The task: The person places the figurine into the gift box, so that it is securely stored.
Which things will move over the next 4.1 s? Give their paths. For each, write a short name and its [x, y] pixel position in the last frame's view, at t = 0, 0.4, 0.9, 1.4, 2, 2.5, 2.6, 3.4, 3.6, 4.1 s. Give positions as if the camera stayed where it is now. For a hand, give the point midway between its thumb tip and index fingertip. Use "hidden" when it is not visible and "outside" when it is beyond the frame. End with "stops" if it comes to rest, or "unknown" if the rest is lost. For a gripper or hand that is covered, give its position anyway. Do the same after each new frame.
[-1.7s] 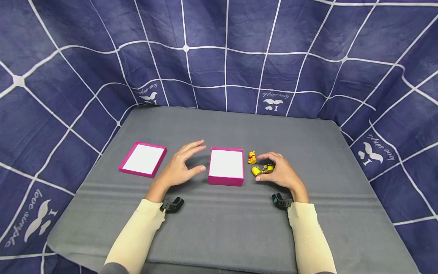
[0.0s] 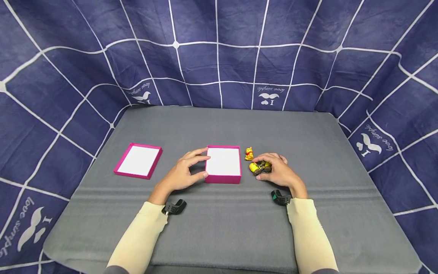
yellow minion figurine with dark round accessory: [256, 168] [256, 169] [257, 168] [257, 167] [256, 167] [256, 165] [256, 164] [252, 160] [249, 160] [241, 154]
right hand: [253, 171] [253, 172] [253, 171] [254, 170] [253, 170] [253, 168] [253, 168] [248, 164] [246, 163] [238, 157]

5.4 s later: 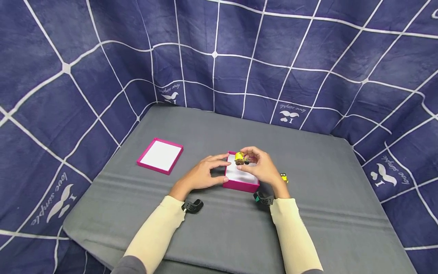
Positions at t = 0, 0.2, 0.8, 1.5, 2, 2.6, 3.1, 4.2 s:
yellow minion figurine with dark round accessory: [240, 158] [238, 159] [236, 158] [236, 161] [235, 163] stops
right hand: [237, 161] [235, 161] [233, 161] [232, 163] stops

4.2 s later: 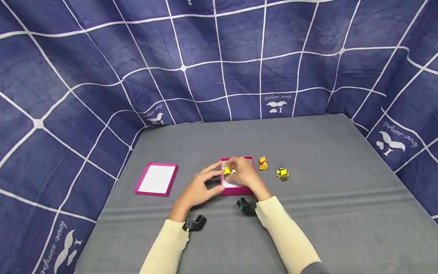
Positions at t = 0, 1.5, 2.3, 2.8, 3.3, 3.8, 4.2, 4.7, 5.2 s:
right hand: [224, 173] [221, 157] [246, 148] [267, 150] [276, 154] [276, 160] [277, 164] [279, 169] [279, 172]

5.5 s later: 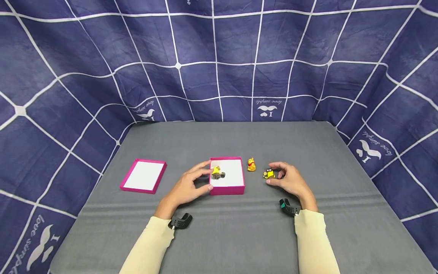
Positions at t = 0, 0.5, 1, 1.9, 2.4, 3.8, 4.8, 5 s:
yellow minion figurine with goggles: [270, 174] [270, 175] [270, 175] [270, 174] [271, 172] [272, 167] [270, 165] [269, 163]
right hand: [266, 175] [267, 177] [268, 178] [268, 177] [268, 175] [270, 170] [269, 167] [268, 166]

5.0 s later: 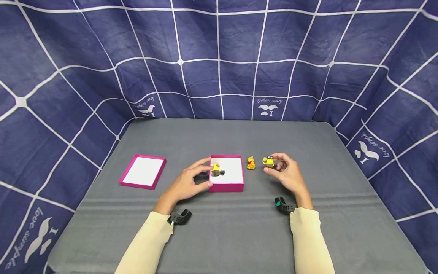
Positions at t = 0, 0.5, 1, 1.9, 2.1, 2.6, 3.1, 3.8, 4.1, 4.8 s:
yellow minion figurine with goggles: [269, 161] [269, 159] [263, 155] [249, 153] [246, 153] [238, 155] [232, 159] [228, 164] [227, 165] [228, 168]
right hand: [267, 164] [266, 160] [261, 157] [247, 155] [244, 155] [236, 157] [231, 162] [226, 167] stops

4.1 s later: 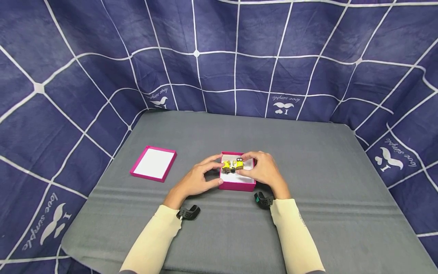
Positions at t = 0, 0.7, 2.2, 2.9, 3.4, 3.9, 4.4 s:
right hand: [237, 166] [238, 168] [237, 168] [239, 159] [249, 150] [255, 148] [259, 150]

